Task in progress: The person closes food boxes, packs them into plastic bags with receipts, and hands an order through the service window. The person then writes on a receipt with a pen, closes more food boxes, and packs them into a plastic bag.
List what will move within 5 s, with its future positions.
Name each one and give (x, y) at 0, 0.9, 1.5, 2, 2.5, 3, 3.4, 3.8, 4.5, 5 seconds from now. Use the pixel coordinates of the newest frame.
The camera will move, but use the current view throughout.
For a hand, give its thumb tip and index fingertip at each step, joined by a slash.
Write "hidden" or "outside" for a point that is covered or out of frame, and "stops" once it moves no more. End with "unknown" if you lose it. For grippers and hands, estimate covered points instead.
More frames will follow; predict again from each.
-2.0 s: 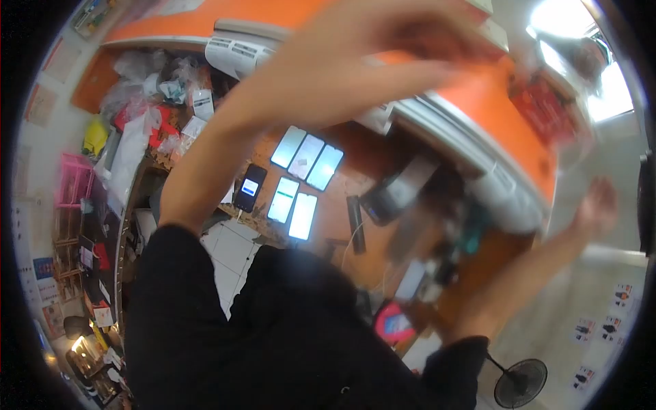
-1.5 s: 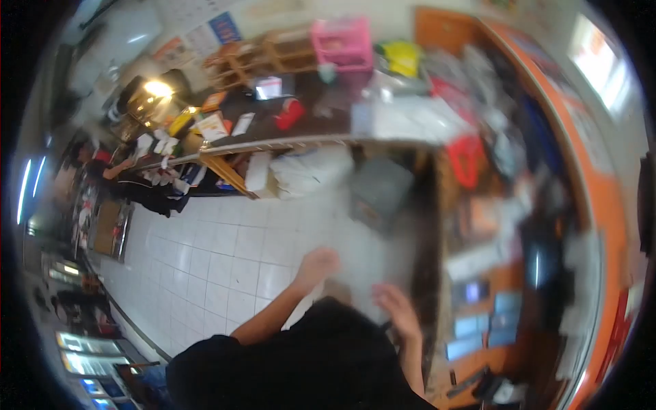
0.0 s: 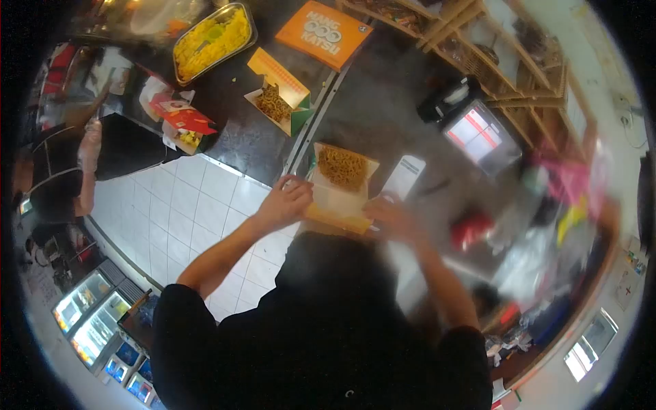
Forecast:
white and orange food box: (341, 191) (340, 191) (346, 186) (364, 170) (373, 194) (385, 200) (392, 195) (407, 219) (449, 230) (457, 226)
white and orange food box: (279, 94) (279, 94) (279, 94) (279, 94) (279, 94) (279, 94) (279, 94) (279, 94) (279, 94) (297, 98)
left hand: (305, 207)/(309, 195) (326, 185)/(305, 170) (330, 167)/(316, 168) (344, 149)/(337, 141) (372, 200)/(367, 194) (376, 211)/(374, 205) (377, 204)/(381, 190) (396, 214)/(393, 212) (393, 201)/(407, 177) (298, 60)/(306, 56)
right hand: (372, 230)/(364, 206) (374, 188)/(377, 182) (370, 170)/(378, 172) (391, 183)/(391, 171) (393, 202)/(404, 181) (467, 244)/(468, 240) (460, 246)/(463, 245) (426, 249)/(422, 241) (438, 252)/(451, 242) (442, 236)/(456, 233)

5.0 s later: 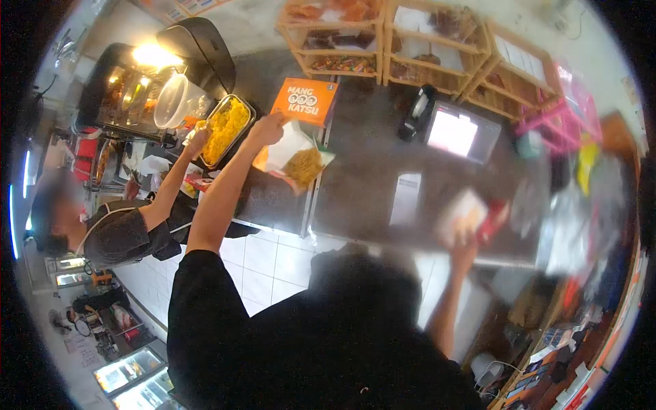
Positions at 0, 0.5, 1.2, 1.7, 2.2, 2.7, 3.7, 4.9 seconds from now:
white and orange food box: (294, 159) (342, 207) (354, 208) (348, 199) (341, 215) (347, 219) (360, 195) (414, 240)
left hand: (281, 127)/(286, 123) (304, 215)/(303, 198) (323, 227)/(318, 208) (314, 201)/(311, 195) (310, 227)/(305, 214) (314, 209)/(311, 216) (349, 187)/(338, 185) (420, 249)/(415, 248)
right hand: (452, 232)/(463, 224) (365, 236)/(359, 221) (375, 215)/(384, 197) (365, 198)/(373, 187) (348, 241)/(342, 220) (340, 215)/(352, 210) (375, 193)/(375, 183) (494, 239)/(501, 232)

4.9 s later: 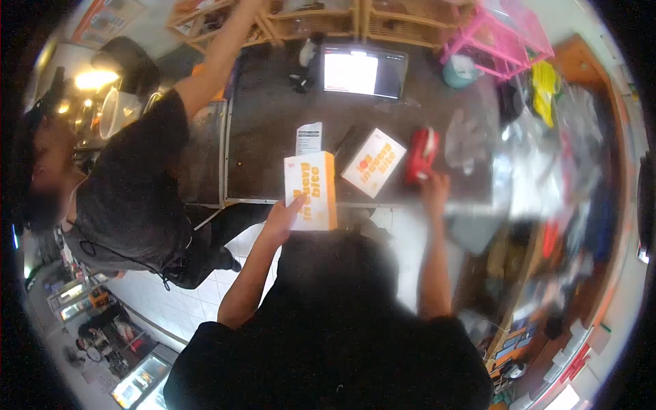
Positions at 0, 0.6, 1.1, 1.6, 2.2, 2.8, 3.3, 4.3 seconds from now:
white and orange food box: (311, 191) (339, 192) (367, 193) (371, 165) (376, 161) stops
clear plastic bag: hidden hidden hidden hidden (558, 192) (560, 192) (565, 193) (582, 178)
left hand: (305, 197)/(307, 198) (331, 198)/(335, 199) (352, 193)/(357, 188) (363, 170)/(356, 165) (269, 189)/(259, 173) (370, 220)/(371, 207) (362, 281)/(356, 273) (567, 168)/(561, 168)
right hand: (419, 180)/(427, 171) (424, 186)/(424, 188) (388, 204)/(387, 205) (553, 200)/(554, 199) (574, 193)/(573, 193) (577, 199)/(577, 197) (581, 195)/(580, 194) (575, 160)/(573, 165)

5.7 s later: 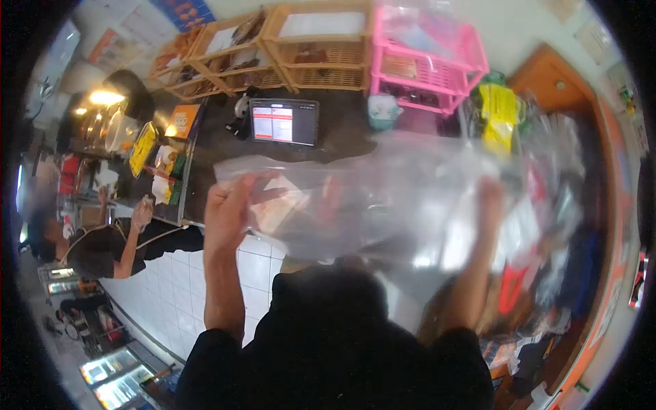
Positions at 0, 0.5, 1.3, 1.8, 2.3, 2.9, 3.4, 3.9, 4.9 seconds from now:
clear plastic bag: (359, 205) (209, 250) (169, 269) (204, 333) (149, 304) (145, 334) (163, 311) (198, 253) (168, 218)
left hand: (255, 176)/(269, 180) (162, 263)/(172, 250) (154, 283)/(156, 289) (186, 342)/(189, 345) (132, 327)/(135, 315) (133, 341)/(130, 330) (146, 325)/(141, 314) (203, 282)/(203, 273) (152, 219)/(146, 223)
right hand: (476, 188)/(472, 182) (283, 241)/(276, 235) (302, 275)/(302, 268) (287, 278)/(291, 274) (187, 293)/(184, 289) (167, 311)/(173, 315) (176, 308)/(178, 307) (191, 278)/(210, 277) (198, 213)/(199, 210)

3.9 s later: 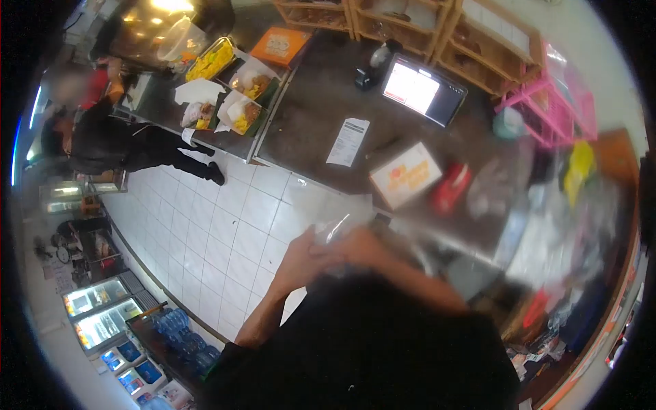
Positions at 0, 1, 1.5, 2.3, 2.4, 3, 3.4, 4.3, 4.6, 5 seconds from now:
white and orange food box: (396, 191) (396, 191) (396, 191) (396, 191) (396, 191) (396, 191) (415, 180) (344, 181) (338, 178) (349, 188)
white and orange food box: (406, 174) (406, 174) (406, 174) (301, 98) (284, 121) (328, 167) (329, 175) hidden hidden hidden
clear plastic bag: (330, 213) (302, 167) (334, 174) (320, 175) (329, 173) (321, 162) (328, 172) (321, 171) (315, 171) (347, 186)
left hand: (334, 253)/(329, 239) (254, 151)/(243, 155) (284, 150)/(278, 146) (283, 117)/(283, 102) (260, 117)/(263, 103) (270, 150)/(279, 134) (284, 162)/(293, 138) (270, 160)/(286, 146) (271, 171)/(276, 154) (318, 176)/(322, 170)
right hand: (318, 247)/(337, 246) (351, 163)/(351, 159) (380, 164)/(380, 153) (299, 132)/(297, 49) (284, 148)/(279, 81) (315, 176)/(314, 157) (395, 190)/(377, 164) (301, 178)/(304, 143) (306, 173)/(308, 153) (371, 211)/(368, 207)

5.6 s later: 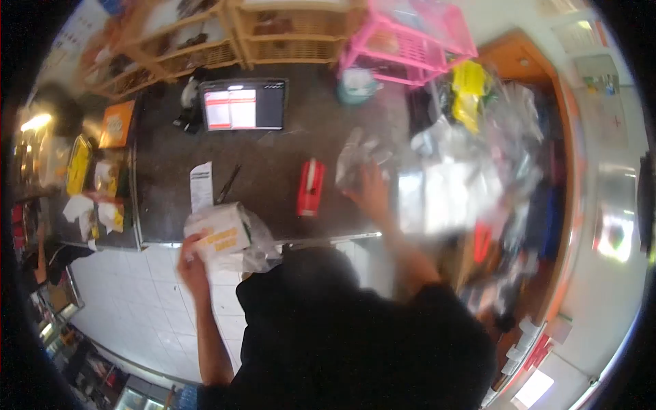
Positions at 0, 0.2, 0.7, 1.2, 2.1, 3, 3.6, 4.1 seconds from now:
clear plastic bag: (232, 240) (209, 245) (209, 245) (209, 245) (209, 245) (209, 245) (209, 245) (216, 245)
clear plastic glove: (441, 143) (441, 143) (450, 134) (411, 141) (404, 128) (395, 127) (235, 233) hidden
clear plastic glove: (363, 160) (373, 163) (378, 180) (378, 180) (378, 180) (378, 180) hidden hidden
left hand: (192, 246)/(196, 237) (159, 250)/(149, 241) (319, 184)/(314, 149) (393, 137)/(384, 133) (369, 115)/(360, 113) (375, 136)/(369, 123) (180, 244)/(165, 229) (154, 284)/(152, 268)
right hand: (358, 184)/(363, 176) (379, 175)/(381, 171) (452, 137)/(452, 136) (433, 147)/(434, 150) (448, 139)/(445, 142) (405, 145)/(409, 149) (256, 234)/(256, 221) (186, 271)/(184, 265)

